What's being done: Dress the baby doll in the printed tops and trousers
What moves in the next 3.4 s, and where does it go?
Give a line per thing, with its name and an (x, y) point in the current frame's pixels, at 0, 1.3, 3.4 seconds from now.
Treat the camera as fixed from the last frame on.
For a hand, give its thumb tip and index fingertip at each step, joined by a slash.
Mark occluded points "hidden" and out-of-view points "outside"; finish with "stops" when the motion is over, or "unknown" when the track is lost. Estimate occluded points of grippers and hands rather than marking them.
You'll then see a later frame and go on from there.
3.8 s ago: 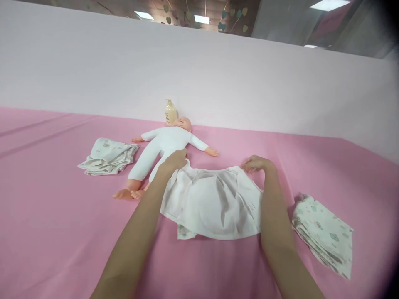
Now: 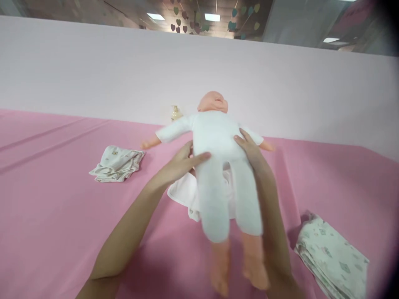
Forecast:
baby doll with white body: (219, 154) (230, 181) (229, 184)
left hand: (212, 152)/(209, 143) (176, 158)/(171, 150) (191, 160)/(197, 155)

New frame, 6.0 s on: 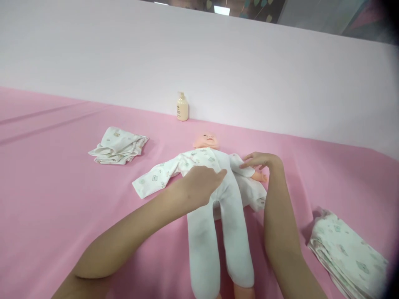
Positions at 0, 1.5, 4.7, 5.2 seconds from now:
white printed baby top: (198, 162) hidden (200, 164) (198, 178)
baby doll with white body: (216, 187) (208, 188) (212, 189) (205, 191)
left hand: (206, 190)/(221, 180) (234, 156)/(235, 137) (194, 146)/(186, 148) (171, 169)/(179, 155)

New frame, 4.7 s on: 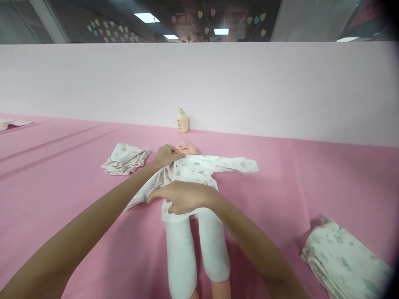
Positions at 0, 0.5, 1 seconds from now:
white printed baby top: (193, 173) (193, 186) (204, 172)
baby doll with white body: (195, 195) (194, 198) (205, 184)
left hand: (185, 156)/(179, 159) (165, 178)/(173, 165) (194, 162)/(198, 149)
right hand: (174, 207)/(149, 209) (225, 172)/(217, 168) (222, 168)/(219, 159)

